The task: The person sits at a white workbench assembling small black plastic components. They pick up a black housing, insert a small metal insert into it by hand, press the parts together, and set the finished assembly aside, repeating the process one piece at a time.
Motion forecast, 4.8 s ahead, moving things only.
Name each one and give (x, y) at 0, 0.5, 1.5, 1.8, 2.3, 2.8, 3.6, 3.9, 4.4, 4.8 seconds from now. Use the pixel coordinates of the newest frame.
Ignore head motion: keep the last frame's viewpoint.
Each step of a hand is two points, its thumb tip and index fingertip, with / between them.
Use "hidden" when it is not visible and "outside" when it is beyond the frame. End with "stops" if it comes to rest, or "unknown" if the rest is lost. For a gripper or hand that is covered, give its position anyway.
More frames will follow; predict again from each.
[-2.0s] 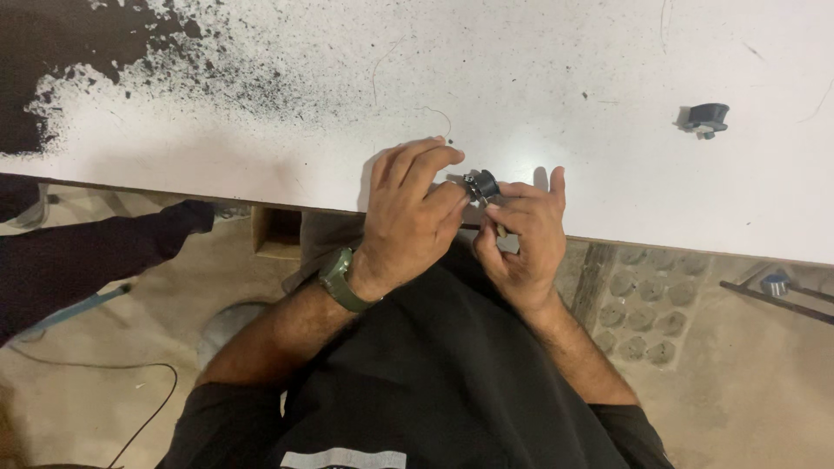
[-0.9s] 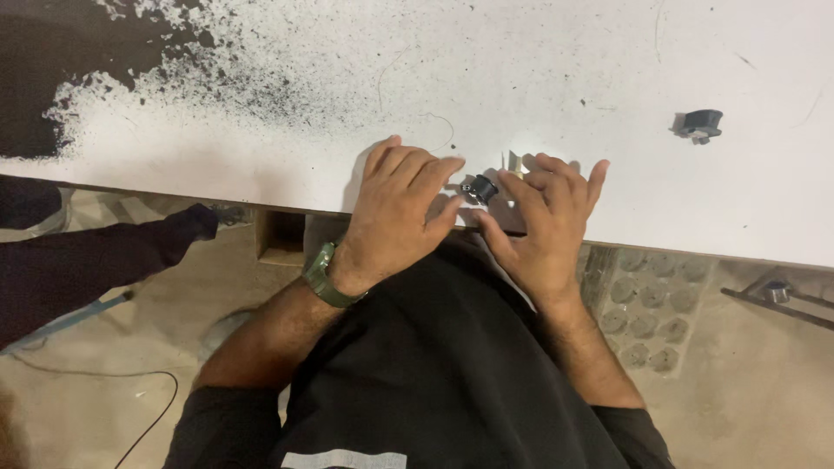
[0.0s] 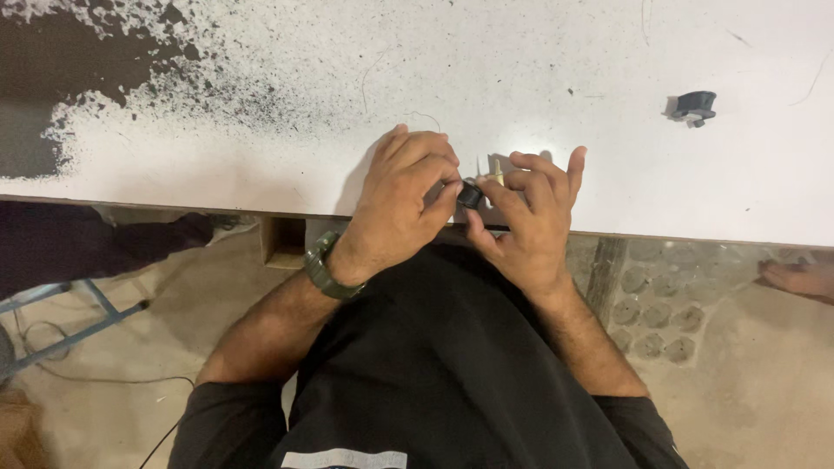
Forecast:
small blade with taped handle: (496, 169) (502, 170) (496, 172) (502, 173) (487, 216) (487, 221) (493, 223) (499, 218) (613, 151) (423, 138)
black housing with metal insert: (469, 194) (477, 189) (484, 193) (484, 191) (473, 191) (466, 191) (464, 191) (457, 195) (582, 134) outside
left hand: (458, 190)/(454, 183) (437, 197)/(434, 190) (458, 196)/(459, 185) (435, 199)/(434, 188) (456, 202)/(461, 186) (460, 200)/(455, 193) (463, 203)/(458, 196) (463, 202)/(458, 195) (456, 184)/(455, 154) unknown
right hand: (470, 210)/(482, 183) (471, 207)/(489, 185) (468, 210)/(482, 189) (474, 208)/(490, 184) (481, 221)/(494, 210) (477, 219)/(485, 212) (488, 219)/(488, 213) (491, 217)/(496, 206) (616, 159)/(619, 141) (432, 158)/(427, 140)

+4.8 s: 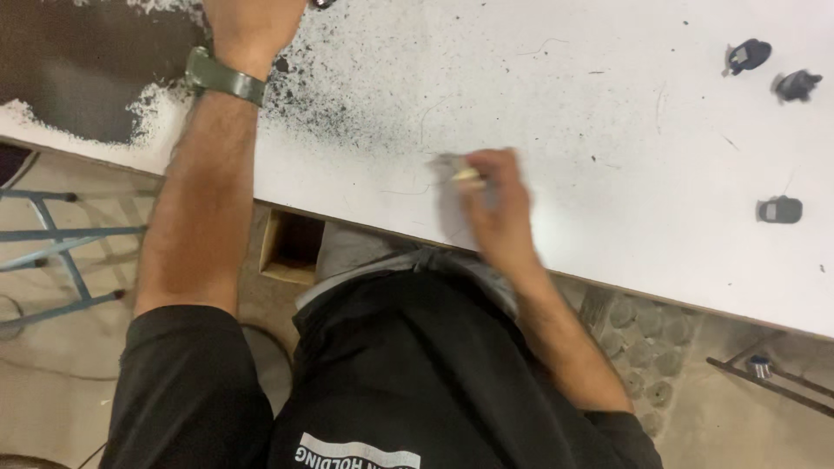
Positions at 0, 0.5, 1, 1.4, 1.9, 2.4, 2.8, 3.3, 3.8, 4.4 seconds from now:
small blade with taped handle: (465, 173) (520, 188) (534, 204) (508, 252) (502, 254) (502, 254) (498, 255) (503, 248) (519, 207) (519, 212)
black housing with metal insert: hidden (459, 190) (498, 217) (495, 218) (495, 219) (495, 219) (491, 218) (490, 216) (495, 223) (493, 225)
right hand: (469, 192)/(468, 176) (498, 224)/(503, 200) (500, 239)/(516, 219) (503, 252)/(515, 244) (494, 249)/(501, 240) (495, 248)/(501, 242) (494, 250)/(496, 248) (499, 242)/(498, 236) (490, 237)/(505, 215) (485, 238)/(505, 221)

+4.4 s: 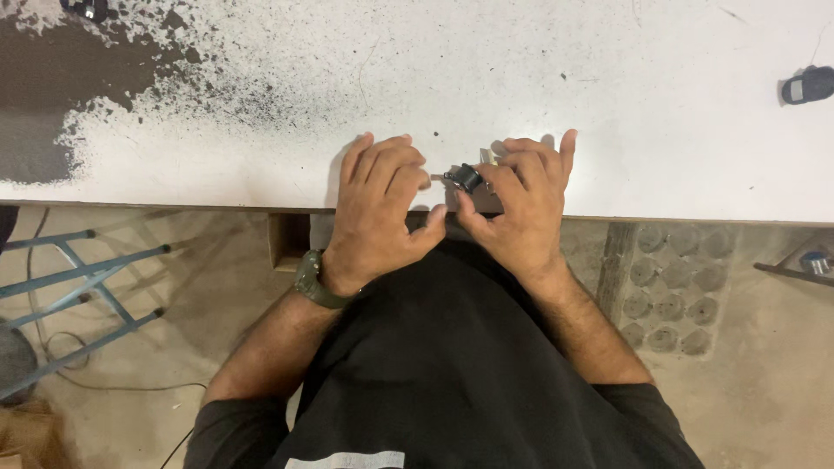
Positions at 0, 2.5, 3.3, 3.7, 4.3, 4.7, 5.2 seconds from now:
small blade with taped handle: (491, 158) (536, 141) (470, 165) (461, 211) (464, 218) stops
black housing with metal insert: (86, 8) hidden (439, 181) stops
right hand: (461, 194)/(477, 172) (532, 163)/(529, 152) (445, 201)/(462, 177) (459, 214)/(460, 205) stops

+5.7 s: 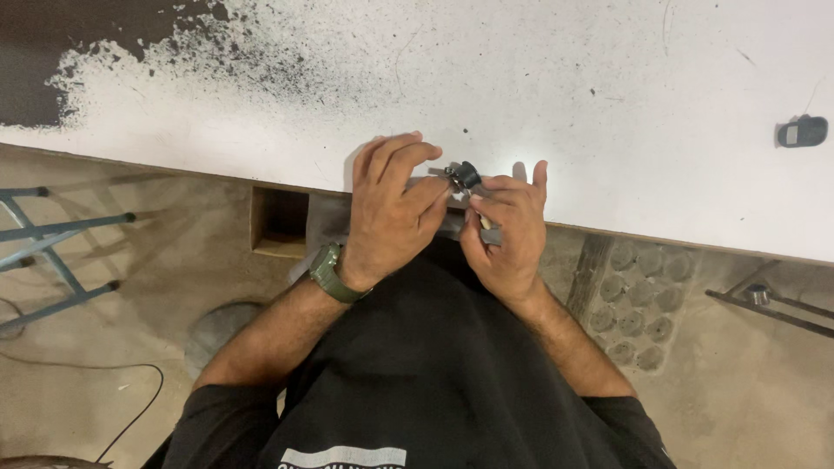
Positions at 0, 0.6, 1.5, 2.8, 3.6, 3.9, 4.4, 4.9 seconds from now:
small blade with taped handle: (481, 218) (474, 209) (505, 162) (483, 211) (621, 145) (582, 145) (468, 147) (511, 156)
black housing with metal insert: (463, 176) (461, 179) (460, 178) (476, 180) outside hidden hidden hidden
black housing with metal insert: hidden hidden hidden hidden hidden outside (441, 187) (477, 181)
left hand: (447, 190)/(442, 188) (438, 196)/(443, 189) (438, 196)/(435, 156) (457, 192)/(445, 184) unknown
right hand: (472, 212)/(477, 207) (470, 208)/(471, 205) (489, 194)/(489, 174) (474, 206)/(485, 194) (618, 153)/(636, 141) (574, 168)/(576, 150) (449, 202)/(454, 162) (470, 197)/(491, 168)

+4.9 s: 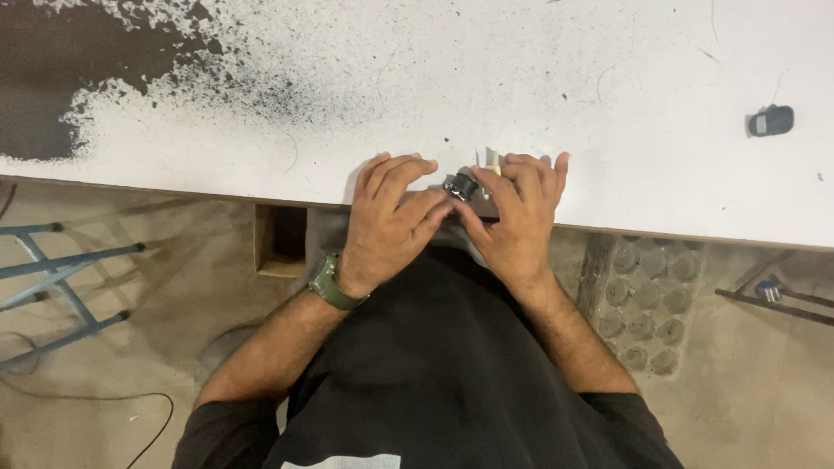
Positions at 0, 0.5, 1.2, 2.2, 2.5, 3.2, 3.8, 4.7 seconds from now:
small blade with taped handle: (493, 162) (490, 169) (474, 216) (468, 220) (467, 213) (480, 162) (477, 170) (477, 224)
left hand: (446, 208)/(441, 193) (447, 205)/(437, 198) (445, 203)/(444, 191) (438, 200)/(439, 190) (432, 204)/(434, 194) (440, 189)/(438, 179) (433, 210)/(432, 201) (445, 202)/(433, 201)
right hand: (457, 203)/(475, 174) (462, 200)/(479, 181) (464, 212)/(467, 201) (463, 211)/(461, 208) (463, 207)/(456, 201) (455, 201)/(467, 175) (456, 210)/(467, 185) (469, 219)/(475, 209)

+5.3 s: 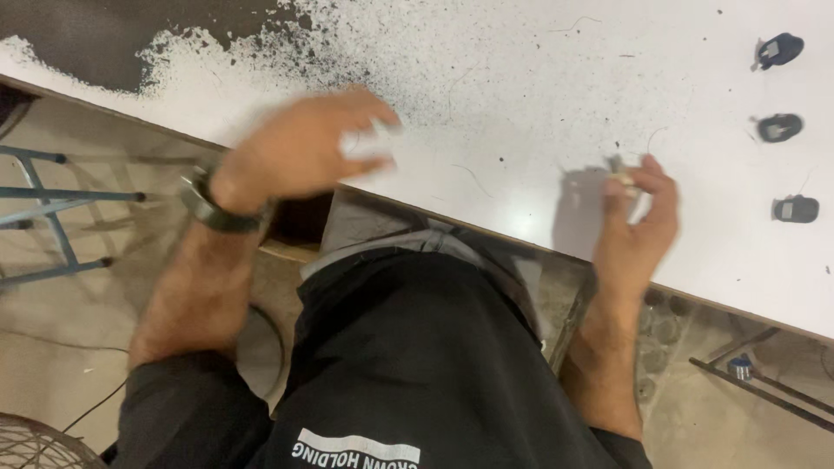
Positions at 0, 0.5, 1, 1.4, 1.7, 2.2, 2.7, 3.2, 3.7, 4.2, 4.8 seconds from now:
small blade with taped handle: (622, 175) (509, 204) (525, 186) (527, 236) (512, 238) (507, 238) (505, 241) (501, 233) (537, 202) (525, 191) (526, 194)
black housing with metal insert: hidden outside (506, 198) (507, 198) (505, 200) (502, 201) (499, 201) (498, 200) (498, 199) (500, 202) (501, 206)
left hand: (382, 157)/(388, 118) outside (492, 210)/(497, 197) (491, 216)/(492, 202) (485, 214)/(492, 201) (484, 218)/(483, 217) (481, 215)/(482, 208) (476, 216)/(483, 210) (472, 208)/(481, 171) (474, 206)/(478, 196) (474, 202)/(479, 194)
right hand: (615, 182)/(620, 174) (503, 215)/(512, 195) (495, 218)/(514, 194) (512, 231)/(524, 219) (501, 231)/(512, 225) (500, 231)/(508, 223) (495, 237)/(503, 233) (497, 231)/(498, 225) (514, 222)/(517, 208) (492, 219)/(511, 197) (491, 221)/(510, 199)

